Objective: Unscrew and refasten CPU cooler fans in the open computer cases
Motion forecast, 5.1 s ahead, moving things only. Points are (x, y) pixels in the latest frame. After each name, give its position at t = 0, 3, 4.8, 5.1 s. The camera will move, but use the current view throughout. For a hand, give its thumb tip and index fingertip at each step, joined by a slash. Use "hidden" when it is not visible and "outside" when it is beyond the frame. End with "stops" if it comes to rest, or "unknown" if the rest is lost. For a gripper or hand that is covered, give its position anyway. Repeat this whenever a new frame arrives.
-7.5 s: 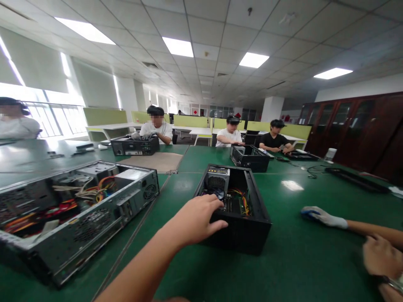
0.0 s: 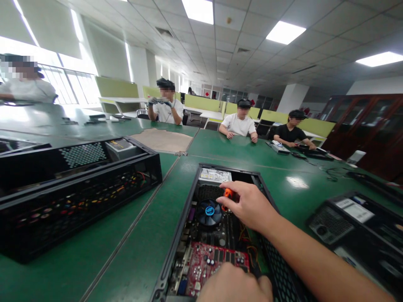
orange and black screwdriver: (229, 194) hidden (262, 228) (259, 229)
left hand: (252, 297)/(252, 296) (206, 186)/(207, 179) unknown

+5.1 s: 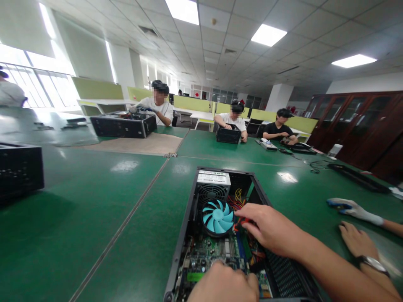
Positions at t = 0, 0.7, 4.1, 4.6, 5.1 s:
black computer case with teal fan: hidden (222, 238) (70, 190) stops
black computer case with dark fan and red card: hidden hidden (370, 233) (370, 233) (224, 206)
orange and black screwdriver: (243, 221) (207, 228) hidden hidden hidden
right hand: (243, 225)/(235, 222) (218, 231)/(209, 233) unknown

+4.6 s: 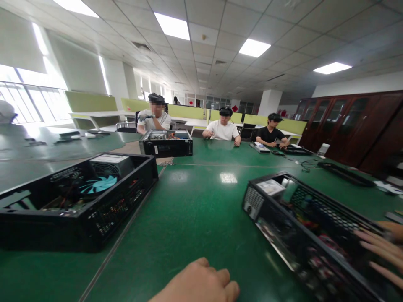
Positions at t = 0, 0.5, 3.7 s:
black computer case with dark fan and red card: (315, 235) (219, 209) (230, 243)

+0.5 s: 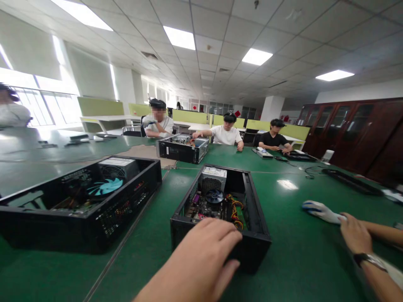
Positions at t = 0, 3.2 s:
black computer case with dark fan and red card: (222, 214) (232, 247)
left hand: (235, 268)/(242, 244) (237, 301)/outside
right hand: (343, 224)/(330, 223) (232, 212)/(232, 207)

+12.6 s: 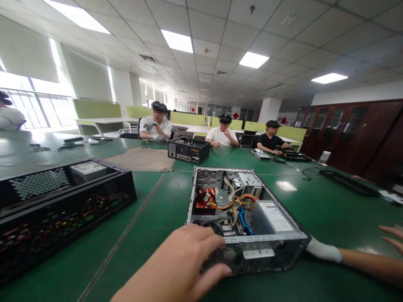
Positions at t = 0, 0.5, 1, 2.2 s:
silver computer case: (242, 220) (235, 214) (232, 213) (228, 211)
orange and black screwdriver: hidden (281, 236) (230, 186) (224, 231)
left hand: (227, 273)/(228, 256) (208, 246)/(206, 248) (206, 243)/(213, 225) unknown

